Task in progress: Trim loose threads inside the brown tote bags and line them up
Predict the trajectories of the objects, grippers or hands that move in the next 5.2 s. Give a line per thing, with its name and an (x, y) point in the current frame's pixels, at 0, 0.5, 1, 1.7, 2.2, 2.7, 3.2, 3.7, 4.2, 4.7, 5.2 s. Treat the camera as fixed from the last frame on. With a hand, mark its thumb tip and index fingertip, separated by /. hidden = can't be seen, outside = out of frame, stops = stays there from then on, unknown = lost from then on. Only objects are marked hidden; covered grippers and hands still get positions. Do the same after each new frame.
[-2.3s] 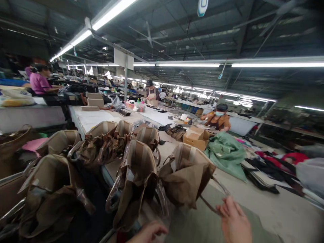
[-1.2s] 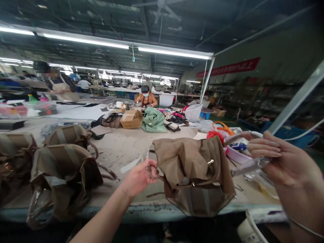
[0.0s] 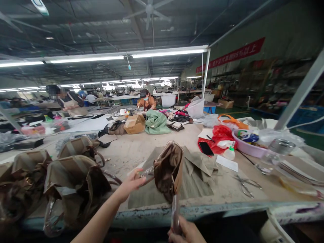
brown tote bag: (169, 171) (170, 173) (174, 180) (176, 179) (174, 178) (175, 177) (174, 175) (175, 174) stops
left hand: (146, 177)/(144, 169) (158, 166)/(155, 156) (160, 164)/(161, 158) (160, 161)/(162, 157) (160, 160)/(162, 157) (161, 160)/(162, 160) (161, 158)/(163, 158) (161, 156)/(162, 159) (161, 157)/(162, 159) (161, 157)/(162, 160) (167, 152)/(164, 156)

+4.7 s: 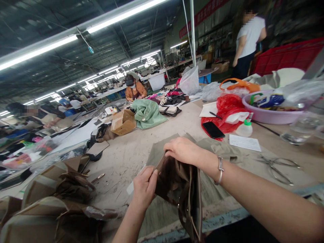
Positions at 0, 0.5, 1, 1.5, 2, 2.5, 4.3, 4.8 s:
brown tote bag: (180, 190) (181, 190) (179, 185) (178, 183) (178, 181) (178, 182) hidden hidden
left hand: (157, 172)/(160, 174) (163, 162)/(160, 167) (162, 157)/(158, 165) (166, 158)/(161, 163) (166, 149)/(164, 154) (167, 149)/(165, 154) unknown
right hand: (167, 154)/(168, 153) (166, 152)/(168, 152) (172, 147)/(170, 144) (171, 145)/(173, 146) (176, 146)/(170, 135) (177, 142)/(179, 143) unknown

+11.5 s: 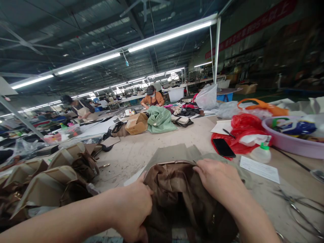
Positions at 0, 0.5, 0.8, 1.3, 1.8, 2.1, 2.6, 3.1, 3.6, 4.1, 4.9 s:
brown tote bag: (183, 204) (189, 203) (188, 202) (187, 200) (181, 189) (181, 192) (183, 198) (185, 198) (182, 197) (176, 198) (178, 197)
left hand: (149, 238)/(146, 223) (182, 167)/(181, 160) (180, 163)/(177, 162) (180, 163)/(177, 163) (179, 161)/(176, 161) (180, 161)/(177, 162) (170, 170)/(170, 163) (172, 167)/(171, 164) (167, 166)/(167, 163) (165, 168)/(164, 167) (167, 163)/(162, 168)
right hand: (198, 167)/(202, 173) (200, 166)/(205, 172) (198, 168)/(199, 169) (190, 163)/(193, 166) (189, 165)/(192, 165) (189, 162)/(191, 165) (189, 162)/(190, 166) (189, 161)/(191, 165) (182, 164)/(182, 155) (176, 163)/(180, 167) (178, 162)/(182, 167)

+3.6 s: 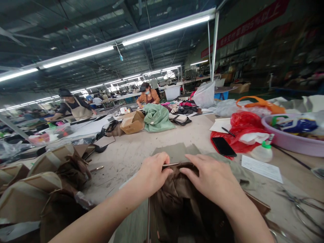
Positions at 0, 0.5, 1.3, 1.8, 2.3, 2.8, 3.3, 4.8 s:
brown tote bag: (187, 208) (181, 209) (183, 207) (182, 207) (181, 207) (178, 206) stops
left hand: (168, 170)/(168, 167) (167, 172)/(165, 171) (168, 166)/(163, 173) (167, 166)/(164, 172) (167, 166)/(164, 171) (167, 173)/(163, 164) (165, 170)/(163, 174) (158, 169)/(155, 177)
right hand: (186, 168)/(185, 158) (179, 167)/(183, 171) (181, 166)/(185, 171) (179, 167)/(178, 163) (178, 165)/(183, 172) (178, 165)/(182, 171) (178, 165)/(182, 170) (173, 166)/(174, 171)

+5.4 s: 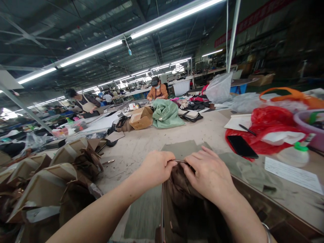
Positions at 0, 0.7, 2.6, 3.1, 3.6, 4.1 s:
brown tote bag: (196, 208) (203, 210) outside outside (120, 241) (125, 234)
right hand: (186, 164)/(187, 168) (195, 161)/(198, 167) unknown

